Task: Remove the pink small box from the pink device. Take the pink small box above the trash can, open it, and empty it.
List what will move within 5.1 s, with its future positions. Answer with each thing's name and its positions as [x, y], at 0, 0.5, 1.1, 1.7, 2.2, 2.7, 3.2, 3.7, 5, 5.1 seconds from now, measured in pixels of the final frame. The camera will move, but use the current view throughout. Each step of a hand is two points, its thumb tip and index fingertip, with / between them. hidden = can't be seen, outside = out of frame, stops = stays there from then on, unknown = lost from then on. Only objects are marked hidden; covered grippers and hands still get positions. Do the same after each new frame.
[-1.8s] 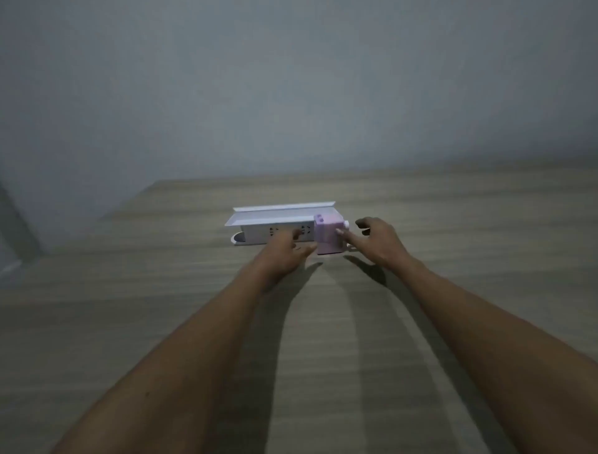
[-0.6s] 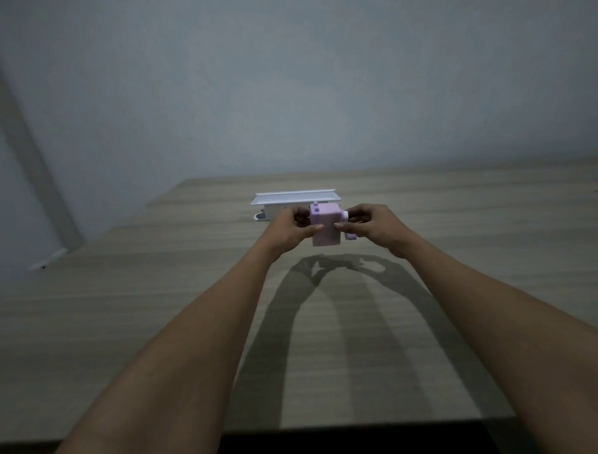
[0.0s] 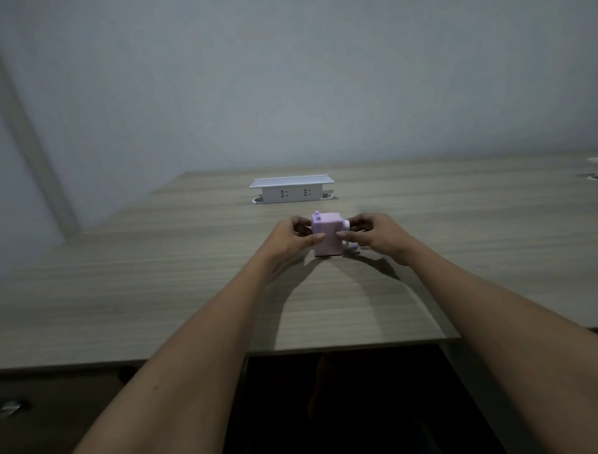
small pink drawer box: [322, 248] [321, 248] [305, 245] [287, 208] [384, 197] [582, 219] outside outside outside outside
left hand: [321, 239]/[313, 228] [322, 253]/[313, 231] [299, 254]/[291, 232] [281, 218]/[271, 200] [373, 208]/[365, 187] [571, 229]/[544, 201] outside outside outside outside
right hand: [340, 237]/[343, 227] [336, 250]/[336, 232] [335, 250]/[334, 234] [338, 220]/[342, 199] [411, 205]/[409, 188] outside/[597, 203] outside outside outside outside

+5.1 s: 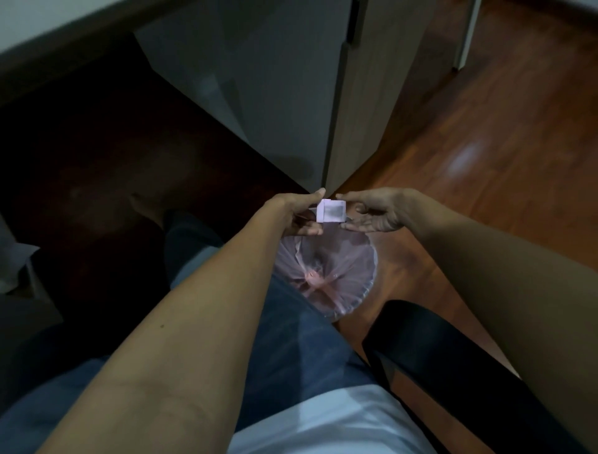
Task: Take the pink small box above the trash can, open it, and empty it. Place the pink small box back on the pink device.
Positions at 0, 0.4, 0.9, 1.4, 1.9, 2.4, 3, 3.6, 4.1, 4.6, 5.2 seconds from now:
small pink drawer box: [331, 211] [332, 194] [355, 132] outside outside hidden outside outside outside outside outside
left hand: [329, 189]/[322, 213] [327, 194]/[321, 200] [345, 155]/[338, 128] outside outside unknown
right hand: [337, 197]/[337, 204] [346, 195]/[343, 193] [368, 157]/[364, 129] outside outside unknown

